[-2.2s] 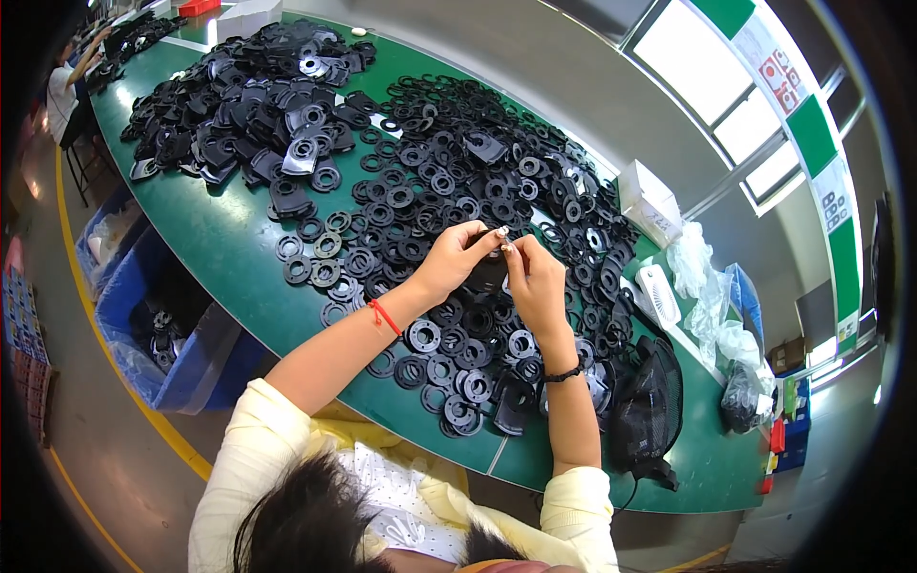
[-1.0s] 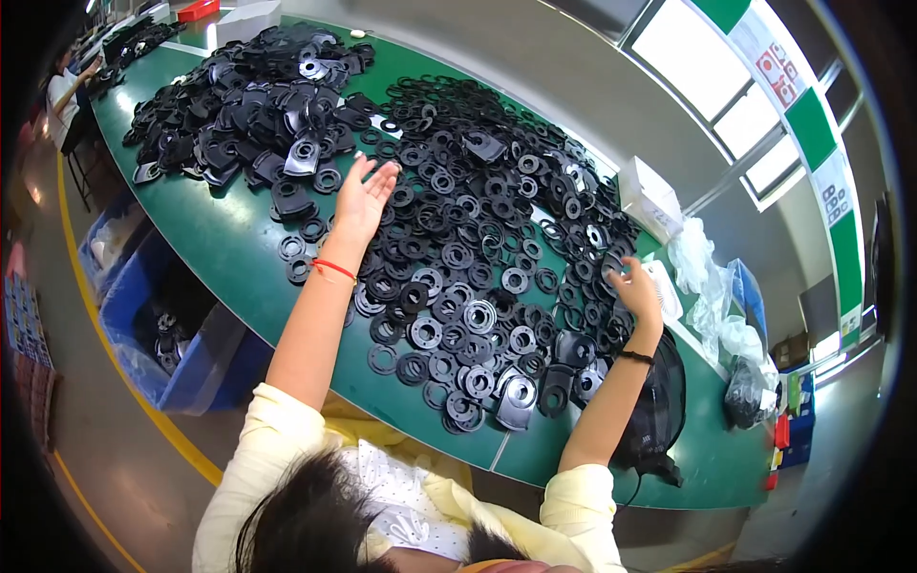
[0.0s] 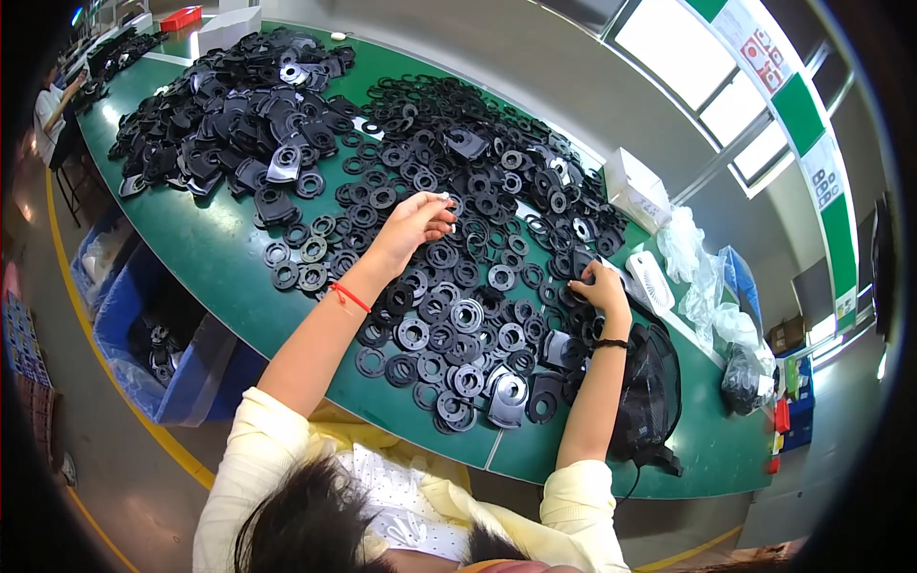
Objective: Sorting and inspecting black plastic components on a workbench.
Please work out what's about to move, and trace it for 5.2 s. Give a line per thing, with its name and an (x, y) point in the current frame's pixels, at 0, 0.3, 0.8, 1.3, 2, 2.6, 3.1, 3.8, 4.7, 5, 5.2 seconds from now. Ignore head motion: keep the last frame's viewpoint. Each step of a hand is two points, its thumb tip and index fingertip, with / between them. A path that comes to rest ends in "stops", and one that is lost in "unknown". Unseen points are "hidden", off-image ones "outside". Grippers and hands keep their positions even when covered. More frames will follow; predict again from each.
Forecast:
black plastic plate with round hole: hidden hidden (460, 307) (452, 303) (458, 285) (468, 279) (473, 255) (451, 214) (472, 240) (482, 269) (485, 280)
black plastic plate with round hole: (582, 265) (578, 261) (527, 276) (537, 292) hidden hidden hidden hidden (540, 301) stops
thin black plastic ring: hidden hidden hidden hidden hidden hidden hidden hidden (536, 248) (511, 258) (500, 263)
left hand: (443, 199)/(451, 206) (460, 217)/(467, 220) (484, 270)/(486, 260) (466, 296)/(481, 262) (458, 269)/(467, 249) (478, 253)/(483, 223) (469, 226)/(469, 227) (437, 197)/(438, 199) (467, 217)/(467, 215) (478, 230)/(489, 238) (487, 246)/(496, 252)
right hand: (571, 287)/(587, 279) (576, 283)/(590, 278) (532, 303)/(534, 265) (519, 305)/(526, 268) (497, 280)/(502, 269) (485, 281)/(489, 270) (509, 244)/(512, 232) (480, 279)/(487, 268) (532, 247)/(534, 238) (520, 249)/(515, 242) (510, 249)/(507, 238)

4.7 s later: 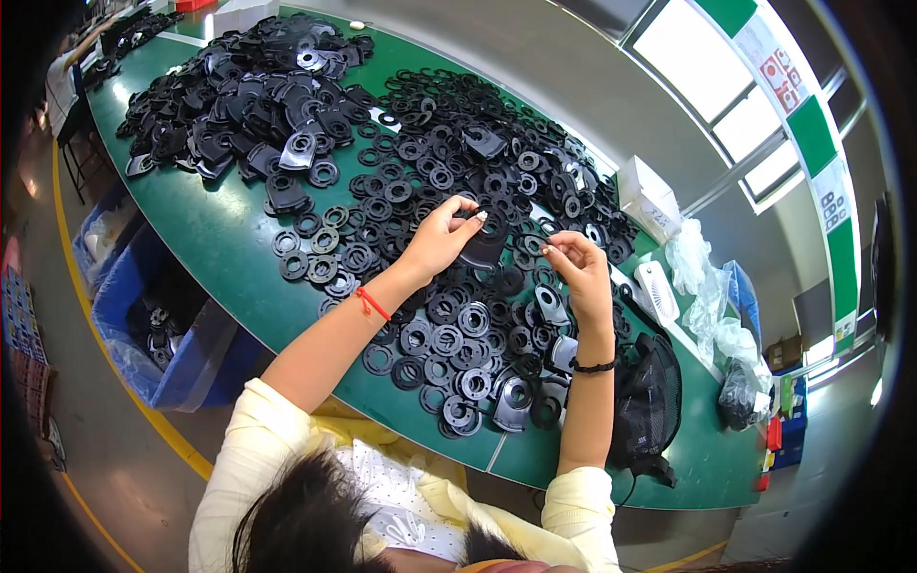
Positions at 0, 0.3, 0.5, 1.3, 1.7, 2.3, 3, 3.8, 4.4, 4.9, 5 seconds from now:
black plastic plate with round hole: (484, 241) (493, 270) (496, 281) (499, 276) (503, 273) (510, 252) (510, 254) (510, 275) (422, 141) hidden hidden
thin black plastic ring: (549, 252) (523, 260) (512, 266) (509, 268) (510, 265) (513, 268) (511, 271) (510, 271) (412, 153) hidden hidden
left hand: (482, 217)/(481, 215) (492, 230)/(502, 239) (501, 247)/(508, 254) (497, 254)/(503, 251) (503, 250)/(506, 239) (506, 253)/(504, 237) (503, 252)/(498, 231) (503, 252)/(503, 249) (397, 156)/(398, 149) (449, 191)/(446, 185) (466, 211)/(463, 204)
right hand: (546, 251)/(547, 243) (533, 252)/(528, 245) (523, 251)/(520, 240) (522, 254)/(519, 252) (526, 247)/(525, 251) (531, 243)/(528, 252) (523, 249)/(531, 262) (526, 250)/(529, 252) (553, 240)/(555, 238) (519, 298)/(534, 267) (525, 300)/(541, 271)

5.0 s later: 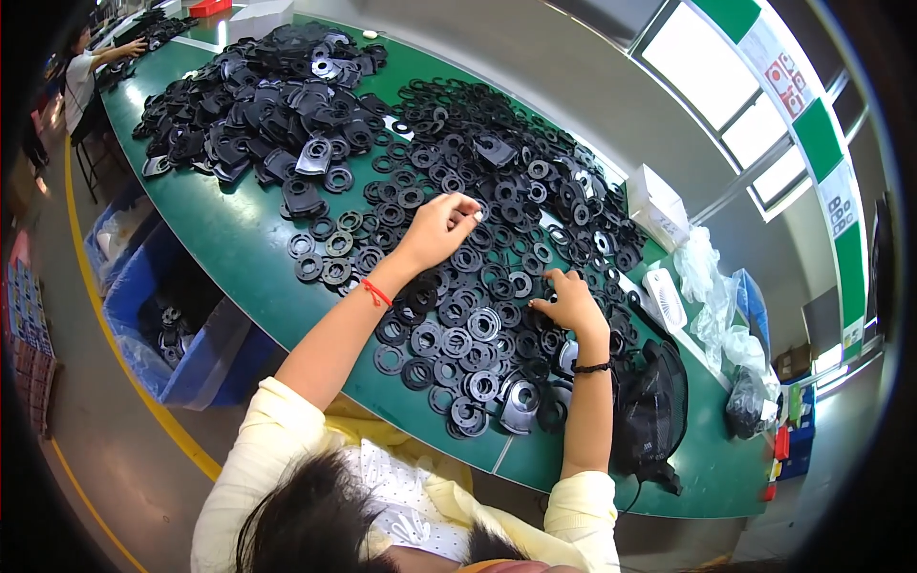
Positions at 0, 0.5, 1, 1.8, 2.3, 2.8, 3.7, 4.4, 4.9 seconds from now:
black plastic plate with round hole: (547, 308) (508, 285) (473, 233) (478, 248) (477, 241) (501, 288) (500, 293) (499, 286) (503, 238)
thin black plastic ring: hidden hidden hidden hidden (519, 271) (512, 268) (511, 274) (511, 277) (507, 253)
left hand: (478, 217)/(474, 210) (515, 283)/(519, 267) (473, 216)/(475, 209) (474, 239)/(478, 229) (475, 218)/(468, 208) (502, 247)/(510, 255) (507, 280)/(516, 249) (509, 261)/(505, 259) (501, 232)/(500, 228)
right hand: (535, 306)/(551, 278) (528, 255)/(533, 251) (489, 295)/(501, 279) (502, 271)/(514, 255) (513, 269)/(521, 263) (500, 273)/(521, 250) (520, 264)/(521, 260) (524, 258)/(525, 260) (529, 250)/(523, 263)

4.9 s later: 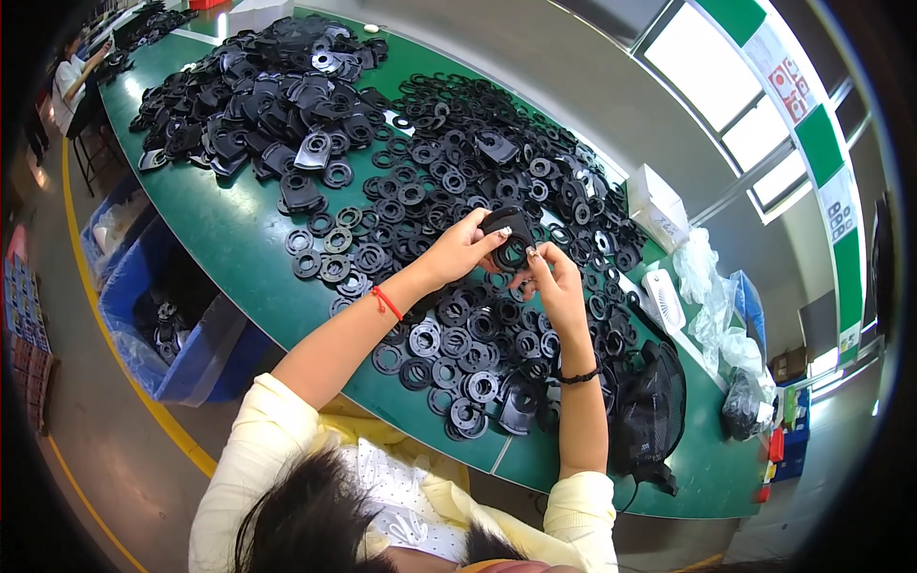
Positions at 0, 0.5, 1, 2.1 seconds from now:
black plastic plate with round hole: (507, 238) (513, 258) (530, 240) hidden
thin black plastic ring: (510, 252) (515, 277) (519, 252) hidden
left hand: (504, 231)/(503, 227) (514, 255)/(515, 236) (506, 234)/(507, 244) (438, 181)/(430, 173)
right hand: (532, 250)/(526, 263) (527, 257)/(530, 269) (533, 249)/(531, 255) (525, 278)/(534, 273)

